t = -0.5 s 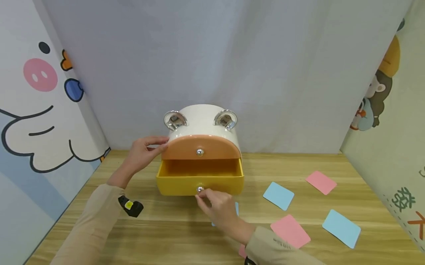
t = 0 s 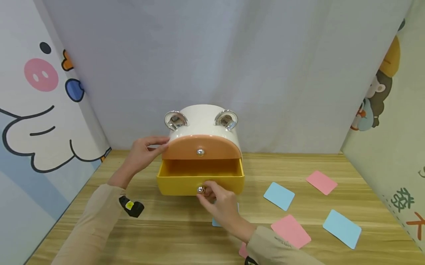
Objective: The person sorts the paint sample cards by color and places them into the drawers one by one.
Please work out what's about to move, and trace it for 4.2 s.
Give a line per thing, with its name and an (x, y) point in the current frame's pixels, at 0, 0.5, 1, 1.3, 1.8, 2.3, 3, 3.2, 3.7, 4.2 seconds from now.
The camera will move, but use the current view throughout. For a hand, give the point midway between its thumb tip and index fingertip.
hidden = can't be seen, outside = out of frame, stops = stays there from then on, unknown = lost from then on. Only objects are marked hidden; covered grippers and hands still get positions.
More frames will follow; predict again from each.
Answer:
yellow drawer: (201, 183) (201, 183) (200, 190) (199, 194) stops
right hand: (198, 187) (198, 187) (198, 195) (196, 200) (197, 202) (204, 199) (270, 169) (273, 175) (274, 192) (275, 194)

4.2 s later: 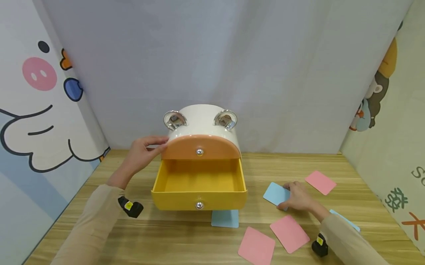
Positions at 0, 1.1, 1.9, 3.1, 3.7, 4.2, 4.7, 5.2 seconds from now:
blue paint sample card: (278, 195) (283, 180) (246, 163) (190, 180) (186, 186) stops
right hand: (274, 194) (282, 172) (247, 152) (196, 169) (193, 175) (203, 168) (255, 154) (246, 192)

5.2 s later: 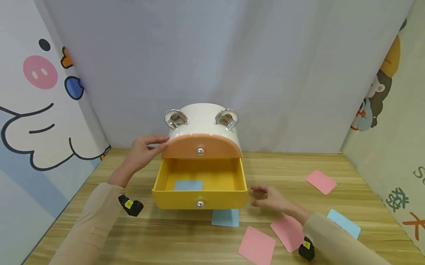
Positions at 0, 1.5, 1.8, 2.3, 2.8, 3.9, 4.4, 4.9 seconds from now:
blue paint sample card: (225, 216) (227, 218) (229, 218) (228, 217) (234, 214) (259, 160) (221, 168) (209, 178)
right hand: (246, 191) (229, 204) (232, 202) (228, 207) (238, 198) (261, 150) (226, 155) (213, 166)

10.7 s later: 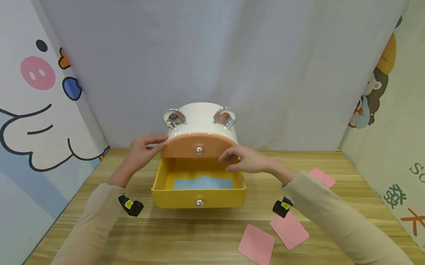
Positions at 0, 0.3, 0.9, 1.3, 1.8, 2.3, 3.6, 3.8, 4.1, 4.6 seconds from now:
yellow drawer: (199, 193) (199, 193) (199, 193) (199, 193) (198, 190) (200, 174) (201, 166) stops
right hand: (220, 165) (226, 160) (205, 202) (197, 201) (197, 196) (199, 176) (202, 183) stops

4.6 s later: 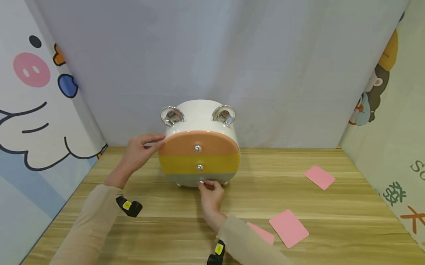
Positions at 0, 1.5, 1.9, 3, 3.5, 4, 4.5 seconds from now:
gray-green drawer: (200, 180) (200, 195) (200, 198) stops
pink paint sample card: (262, 235) (262, 235) (262, 235) (262, 235) (254, 243) (252, 244) (256, 244)
right hand: (199, 179) (198, 201) (198, 208) (227, 210) (249, 228) (253, 236) (257, 225)

